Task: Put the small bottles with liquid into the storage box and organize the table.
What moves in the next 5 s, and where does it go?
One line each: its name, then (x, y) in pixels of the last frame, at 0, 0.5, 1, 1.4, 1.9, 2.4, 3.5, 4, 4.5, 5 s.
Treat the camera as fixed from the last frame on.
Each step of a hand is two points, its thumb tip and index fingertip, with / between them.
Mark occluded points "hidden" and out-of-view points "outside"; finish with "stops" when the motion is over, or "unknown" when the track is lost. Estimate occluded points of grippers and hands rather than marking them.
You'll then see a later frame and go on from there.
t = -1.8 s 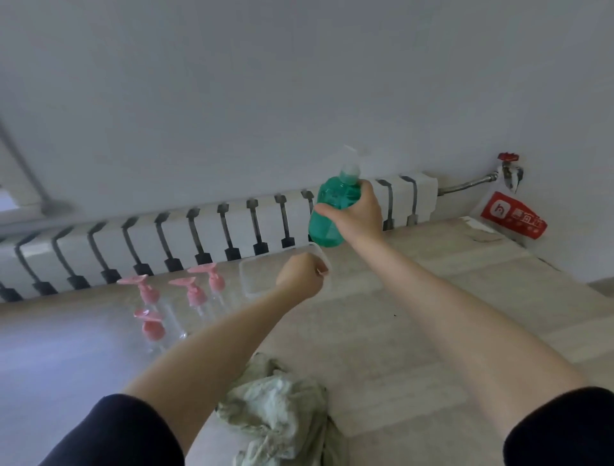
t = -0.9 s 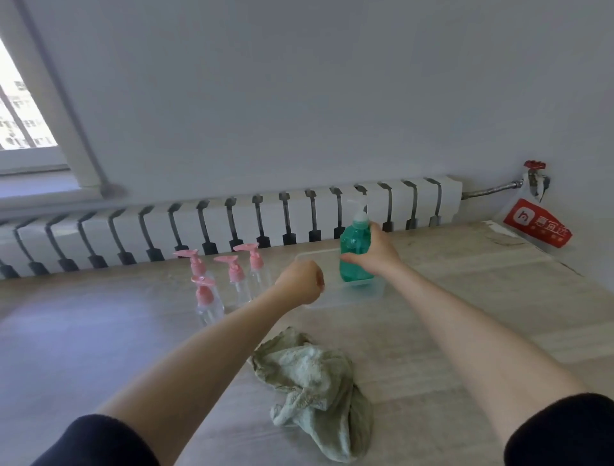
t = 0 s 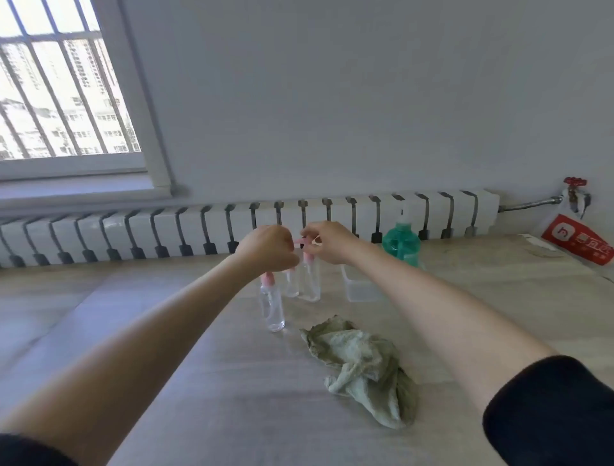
small clear bottle with pink pump: (272, 302) (273, 303) (334, 251) (351, 251) (351, 257) (351, 258) (304, 222) stops
small clear bottle with pink pump: (310, 275) (314, 275) (368, 247) (370, 255) (369, 256) (369, 256) (317, 222) stops
small clear bottle with pink pump: (264, 264) (264, 264) (264, 264) (264, 264) (264, 264) (264, 264) (262, 277) (286, 260) (371, 253) (353, 255)
slim clear bottle with pink pump: (292, 280) (292, 280) (292, 280) (292, 280) (292, 280) (292, 280) (289, 276) (316, 250) (393, 241) (370, 254)
left hand: (291, 258)/(292, 252) (268, 265)/(268, 272) (330, 214)/(325, 220) (345, 218)/(346, 226) (351, 228)/(355, 219) (349, 224)/(350, 224) (244, 246)/(258, 236) (269, 223)/(277, 234) (362, 219)/(366, 231) (354, 229)/(360, 221)
right hand: (303, 243)/(301, 232) (311, 232)/(317, 251) (361, 207)/(371, 220) (369, 221)/(376, 224) (375, 221)/(373, 222) (374, 221)/(373, 226) (283, 251)/(285, 256) (318, 211)/(318, 221) (394, 202)/(389, 202) (362, 218)/(360, 221)

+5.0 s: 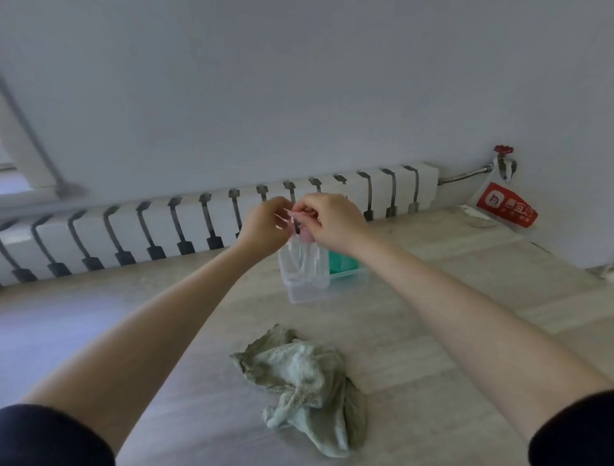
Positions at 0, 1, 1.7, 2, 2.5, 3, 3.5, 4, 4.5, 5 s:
clear plastic storage box: (321, 279) (324, 281) (274, 264) (261, 252) (261, 248) stops
small clear bottle with pink pump: (291, 255) (234, 241) stops
slim clear bottle with pink pump: (308, 252) (254, 232) stops
pale green cloth: (304, 384) (304, 384) (304, 384) (304, 384) (304, 384) (303, 380) (245, 336) (308, 340) (254, 333) (169, 294)
left hand: (288, 224)/(294, 214) (279, 278)/(284, 281) (226, 261)/(233, 262) (214, 250)/(223, 254) (227, 249)/(227, 256) (226, 309)/(230, 309) (182, 313)/(189, 310) (173, 344)/(184, 337) (142, 344)/(158, 329) (97, 317)/(112, 296)
right hand: (293, 212)/(293, 215) (369, 228)/(376, 214) (312, 246)/(314, 252) (297, 235)/(300, 240) (281, 249)/(290, 245) (282, 356)/(268, 340) (220, 335)/(228, 300) (289, 335)/(302, 308) (238, 315)/(243, 294) (156, 293)/(167, 266)

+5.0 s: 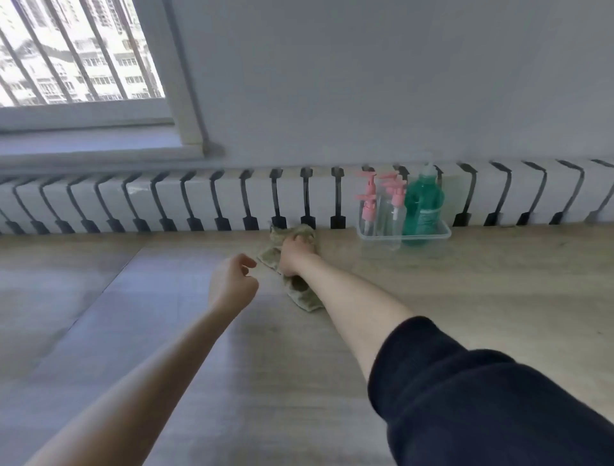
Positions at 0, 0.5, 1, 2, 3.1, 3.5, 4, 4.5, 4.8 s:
pale green cloth: (296, 269) (352, 324) (437, 347) (460, 348) (445, 339) (445, 339) (443, 343) (400, 331) (394, 329)
left hand: (241, 281)/(251, 262) (313, 308)/(305, 301) (405, 300)/(396, 300) (438, 350)/(471, 329) (413, 319)/(434, 290) (426, 362)/(439, 361) (407, 354)/(430, 348) (363, 319)/(371, 317) (372, 333)/(356, 344)
right hand: (285, 266)/(294, 239) (334, 330)/(305, 324) (484, 368)/(484, 352) (525, 388)/(502, 387) (525, 316)/(549, 295) (511, 351)/(526, 363) (520, 329)/(542, 337) (431, 327)/(449, 339) (424, 329)/(433, 324)

